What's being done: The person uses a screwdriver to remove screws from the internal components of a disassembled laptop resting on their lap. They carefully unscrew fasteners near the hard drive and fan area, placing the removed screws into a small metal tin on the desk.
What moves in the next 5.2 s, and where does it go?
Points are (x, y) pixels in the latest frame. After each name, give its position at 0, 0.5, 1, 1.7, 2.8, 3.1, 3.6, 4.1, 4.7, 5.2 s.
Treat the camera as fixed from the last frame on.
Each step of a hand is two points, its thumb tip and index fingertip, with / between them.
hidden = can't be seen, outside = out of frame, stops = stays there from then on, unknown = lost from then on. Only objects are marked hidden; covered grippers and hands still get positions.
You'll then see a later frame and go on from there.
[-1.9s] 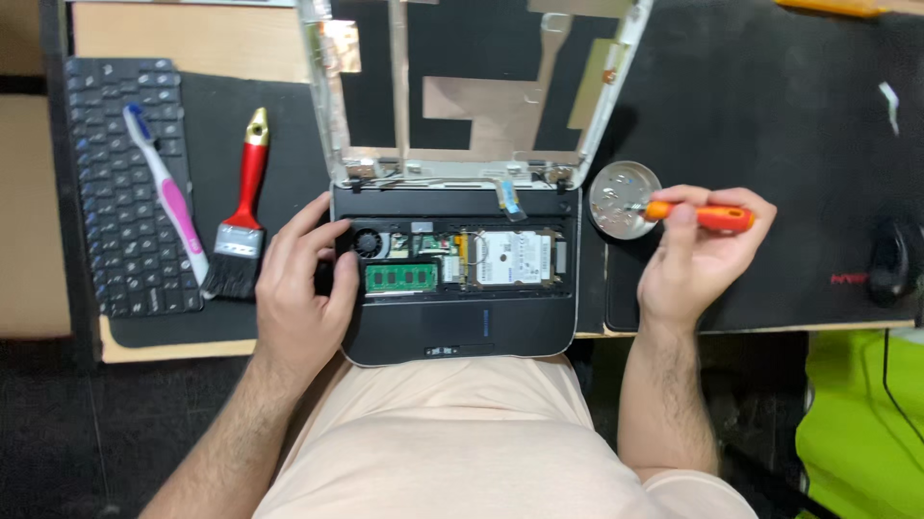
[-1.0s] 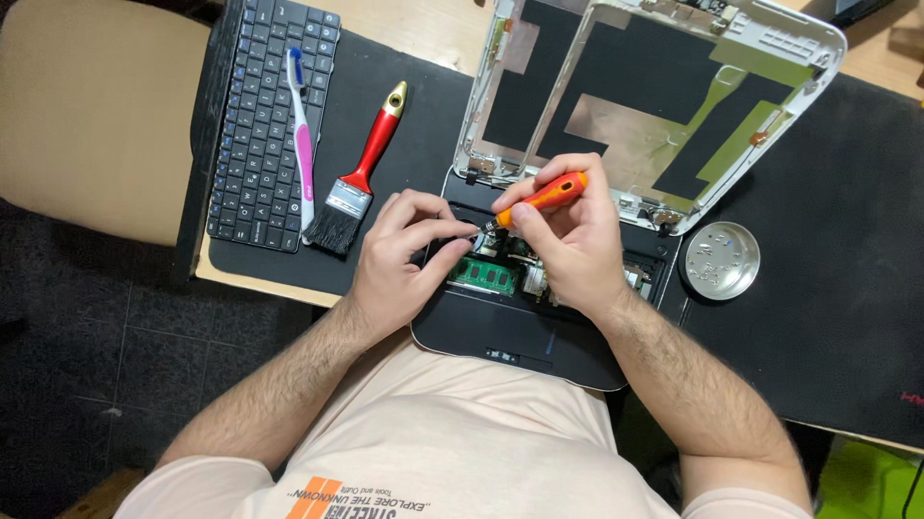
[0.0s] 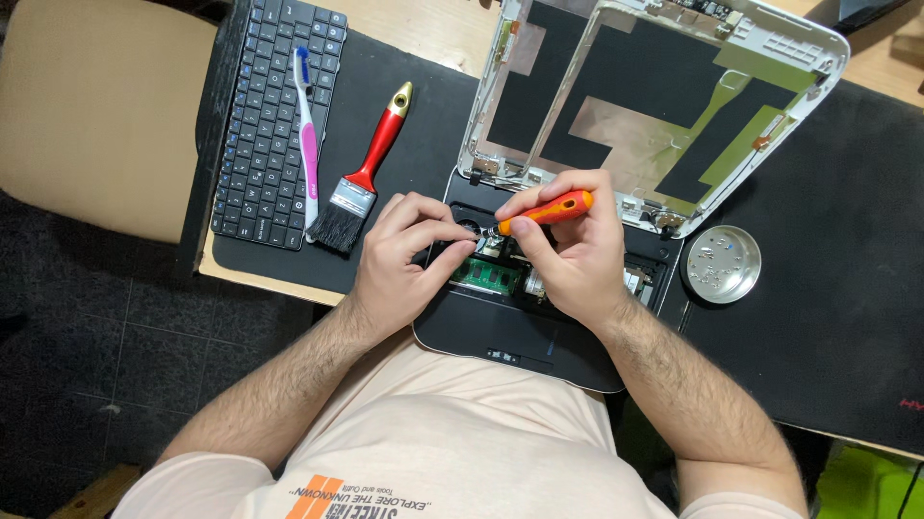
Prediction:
orange and red screwdriver: (540, 215) (541, 217) (538, 222) (498, 200) (491, 206) (492, 208) (490, 210) (485, 209) hidden hidden
left hand: (471, 235)/(475, 233) (470, 233)/(474, 233) (472, 237)/(472, 229) (455, 230)/(453, 220) (460, 235)/(453, 220) (460, 235)/(453, 220) (459, 234)/(453, 219) (460, 236)/(453, 220) (462, 232)/(454, 211) (455, 192)/(455, 214)
right hand: (514, 220)/(545, 195) (513, 218)/(544, 197) (510, 225)/(543, 203) (477, 201)/(495, 184) (469, 203)/(479, 193) (471, 205)/(484, 195) (468, 208)/(477, 201) (467, 205)/(472, 196) (462, 204)/(464, 196) (440, 205)/(447, 194)

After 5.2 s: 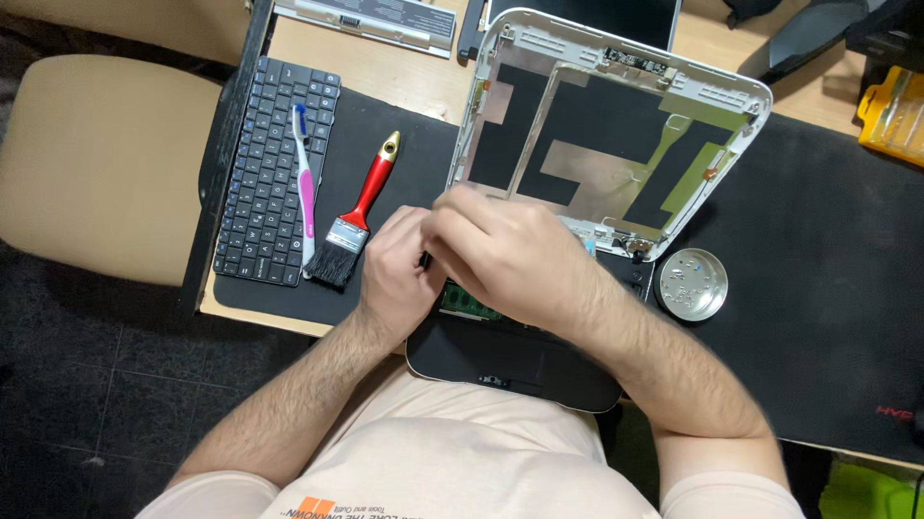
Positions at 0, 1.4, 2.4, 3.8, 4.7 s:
orange and red screwdriver: hidden (457, 229) (454, 230) (525, 241) (665, 356)
left hand: (444, 228)/(444, 249) (458, 229)/(459, 238) (459, 233)/(466, 230) (475, 252)/(481, 249) (482, 304)/(447, 244)
right hand: (431, 240)/(437, 230) (437, 228)/(438, 222) (438, 234)/(445, 225) (511, 251)/(537, 224) (673, 349)/(689, 339)

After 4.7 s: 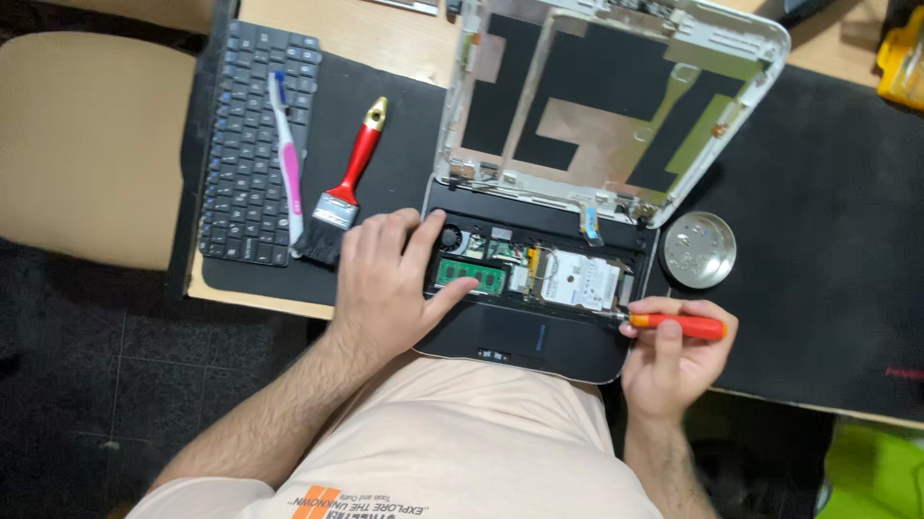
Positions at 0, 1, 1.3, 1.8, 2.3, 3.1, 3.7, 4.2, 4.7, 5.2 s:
orange and red screwdriver: (667, 324) (673, 330) (765, 317) (756, 293) (766, 298) (646, 313) (634, 319) (629, 329) (624, 325) (638, 319)
left hand: (475, 278)/(437, 216) (500, 297)/(486, 253) (528, 325)/(530, 308) (546, 322)/(542, 321) (545, 322)/(536, 321) (569, 313)/(577, 288) (563, 311)/(560, 310) (559, 303)/(556, 306) (559, 303)/(556, 306) (566, 315)/(563, 295)
right hand: (676, 317)/(692, 307) (693, 320)/(698, 311) (781, 309)/(802, 304) (750, 274)/(780, 276) (760, 281)/(788, 279) (651, 310)/(673, 292) (632, 318)/(660, 301) (619, 329)/(650, 308) (596, 329)/(672, 318) (605, 317)/(706, 305)

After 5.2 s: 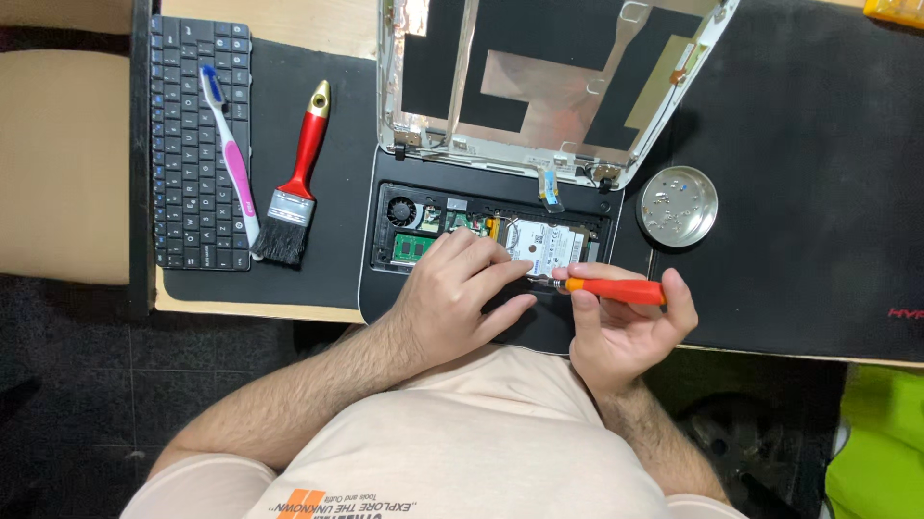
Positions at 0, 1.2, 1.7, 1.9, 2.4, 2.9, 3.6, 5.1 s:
orange and red screwdriver: (606, 288) (656, 300) (638, 318) (633, 317) (628, 313) (638, 309) (633, 311) (629, 312)
left hand: (531, 292)/(527, 271) (533, 296)/(530, 274) (559, 331)/(572, 303) stops
right hand: (574, 290)/(674, 266) (625, 296)/(716, 274) (611, 314)/(681, 301) (608, 310)/(676, 298) (603, 307)/(664, 291) (615, 305)/(682, 285) (607, 303)/(670, 289) (601, 303)/(667, 291)

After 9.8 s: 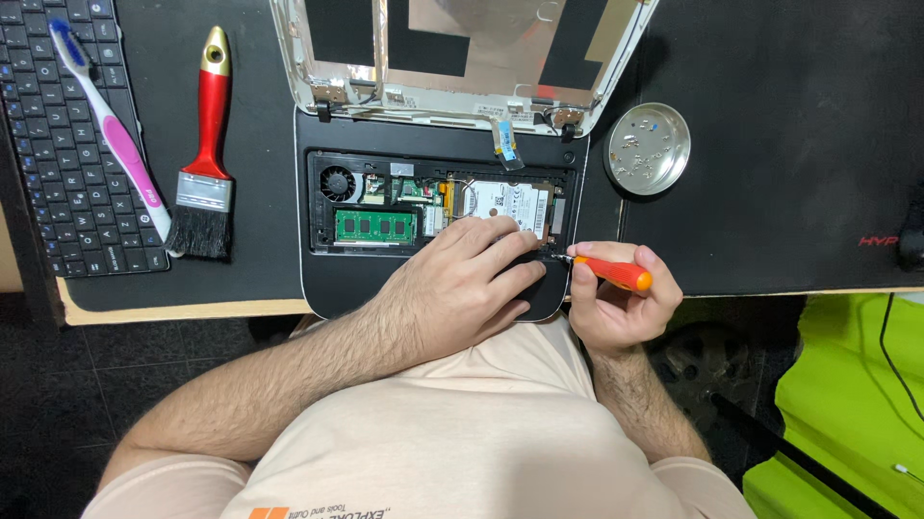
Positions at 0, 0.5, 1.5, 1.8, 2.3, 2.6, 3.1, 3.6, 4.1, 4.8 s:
right hand: (576, 262)/(639, 249) (579, 263)/(640, 250) (576, 257)/(634, 246) (568, 255)/(646, 252) (573, 259)/(638, 273) (571, 261)/(642, 279) (571, 255)/(633, 265) (573, 262)/(645, 280) (571, 265)/(632, 277) (584, 265)/(650, 282)

